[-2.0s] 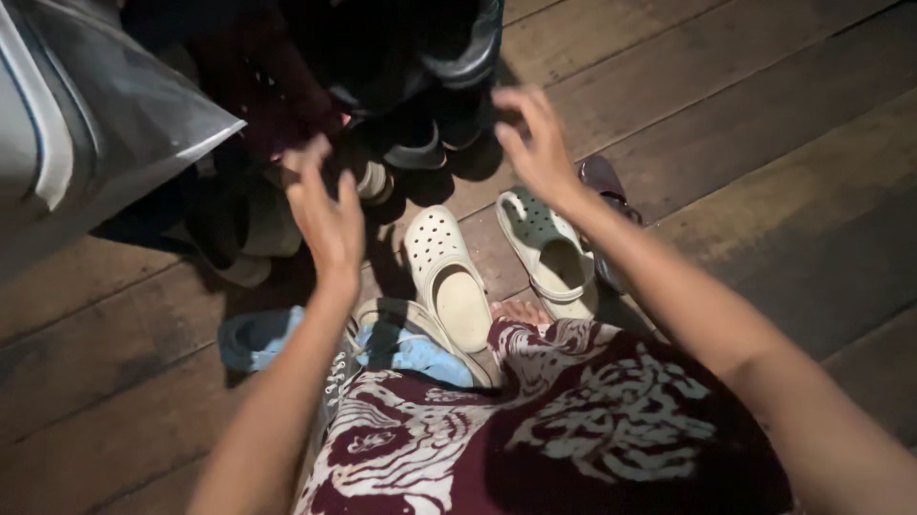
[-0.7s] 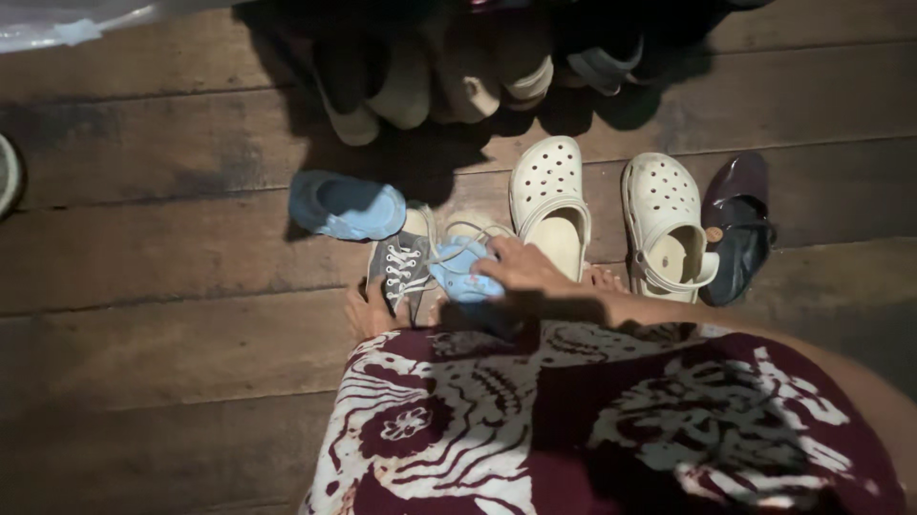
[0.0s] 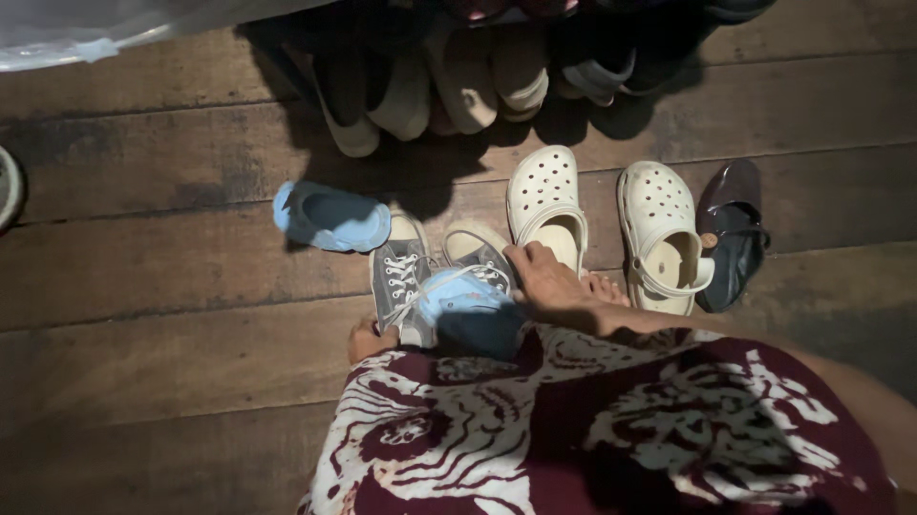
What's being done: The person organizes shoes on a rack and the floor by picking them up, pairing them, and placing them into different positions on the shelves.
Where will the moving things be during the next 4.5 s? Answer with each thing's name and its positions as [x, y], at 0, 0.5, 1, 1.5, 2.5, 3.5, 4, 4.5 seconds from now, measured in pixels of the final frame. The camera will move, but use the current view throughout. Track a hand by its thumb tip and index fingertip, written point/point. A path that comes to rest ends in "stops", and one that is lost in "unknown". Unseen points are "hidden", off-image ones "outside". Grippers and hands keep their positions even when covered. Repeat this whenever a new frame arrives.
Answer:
gray lace-up sneaker: [401, 279] [390, 275] [368, 282] [365, 254] [379, 220] [333, 34] [328, 30] outside
gray lace-up sneaker: [479, 259] [479, 260] [473, 257] [473, 248] [468, 239] outside [443, 9] outside
left hand: [392, 327]/[375, 315] [377, 325]/[360, 312] [347, 335]/[334, 318] [347, 318]/[328, 288] [362, 265]/[345, 249] [313, 41]/[304, 33] [297, 8]/[293, 11] outside
right hand: [515, 295]/[507, 252] [513, 296]/[522, 260] [493, 272]/[494, 227] [499, 284]/[492, 260] [484, 237]/[487, 221] outside outside outside

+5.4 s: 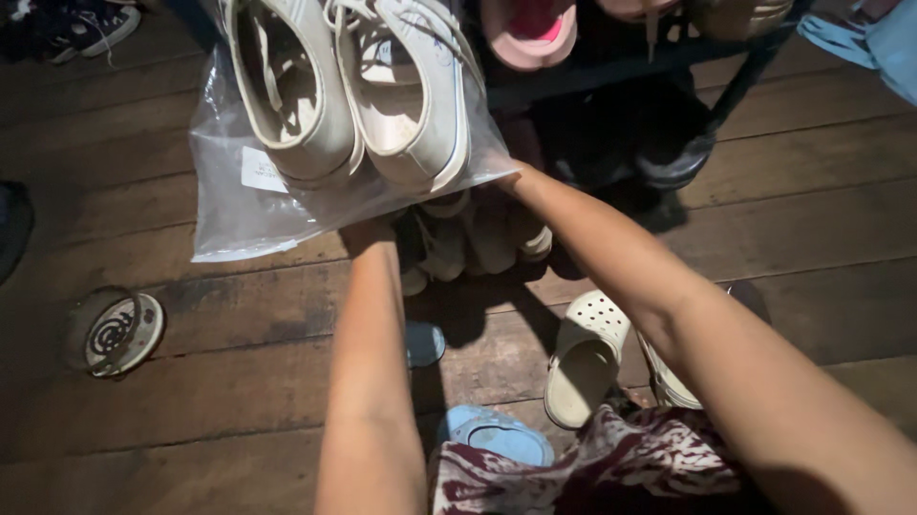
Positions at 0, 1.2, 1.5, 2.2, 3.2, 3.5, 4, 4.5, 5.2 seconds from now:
cream clog: [586, 358] [586, 358] [586, 358] [584, 344] [587, 327] [590, 329] [590, 329] [585, 328] [556, 321]
cream clog: [668, 375] [668, 375] [668, 375] [668, 375] [668, 375] [668, 375] [668, 375] [668, 303] [649, 320]
small light blue shoe: [496, 436] [496, 436] [496, 436] [520, 419] [484, 348] [495, 359] stops
left hand: [369, 171]/[369, 168] [446, 296]/[441, 281] [432, 476]/[421, 451] [486, 409]/[486, 406] [478, 338]/[480, 328] [423, 359]/[382, 376] [425, 352]/[401, 351] [578, 360]/[555, 345] [538, 372]/[517, 336]
right hand: [442, 146]/[431, 133] [556, 333]/[553, 325] [546, 396]/[546, 384] [562, 389]/[565, 368] [566, 366]/[573, 347] [520, 346]/[529, 334] [634, 312]/[636, 298] [616, 348]/[620, 321] [614, 350]/[610, 331]

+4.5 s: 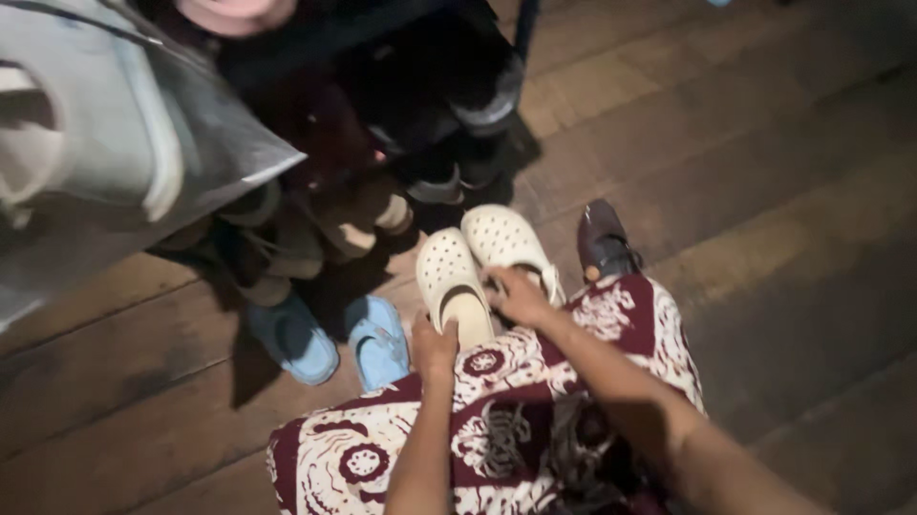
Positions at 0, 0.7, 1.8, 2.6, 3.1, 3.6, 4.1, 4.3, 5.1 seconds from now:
cream clog: [454, 286] [416, 292] [341, 169] [345, 149] [338, 153] [341, 150] [330, 144] [331, 146] [327, 140]
cream clog: [510, 253] [480, 276] [428, 137] [426, 118] [421, 120] [408, 124] [403, 123] [401, 121] [394, 121]
left hand: [452, 319]/[430, 309] [409, 347]/[380, 316] [304, 173]/[298, 173] [318, 154]/[293, 141] [388, 206]/[334, 137] [371, 227]/[372, 190] [369, 228]/[362, 191] [367, 229]/[363, 162] [383, 217]/[352, 130]
right hand: [486, 298]/[487, 271] [478, 306]/[470, 288] [399, 159]/[383, 127] [361, 120]/[355, 84] [360, 126]/[361, 58] [425, 120]/[460, 71] [438, 140]/[446, 74] [440, 141]/[442, 81] [372, 178]/[380, 72]

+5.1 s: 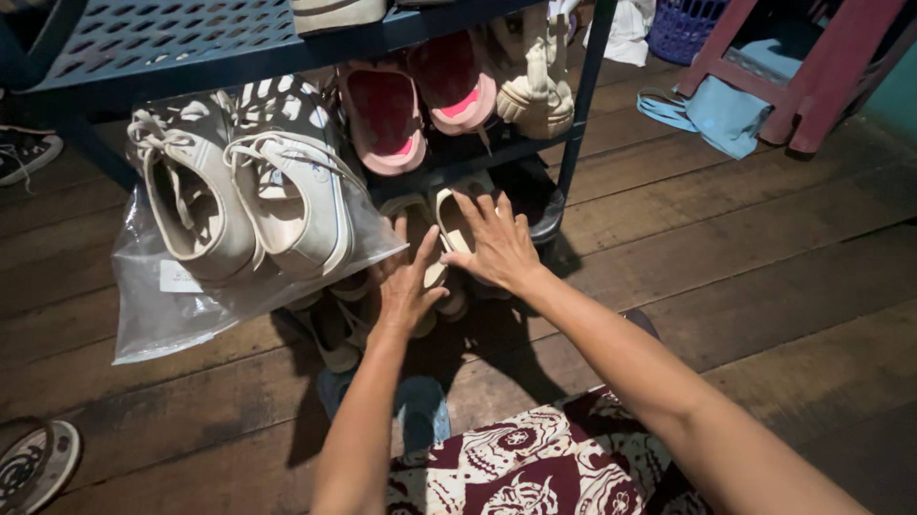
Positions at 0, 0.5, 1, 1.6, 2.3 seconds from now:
left hand: [448, 295]/[434, 229] [445, 291]/[442, 226] [446, 287]/[443, 225] [442, 280]/[436, 227] [444, 273]/[429, 232]
right hand: [444, 264]/[458, 190] [454, 268]/[452, 196] [453, 252]/[448, 191] [446, 265]/[448, 204] [464, 285]/[450, 233]

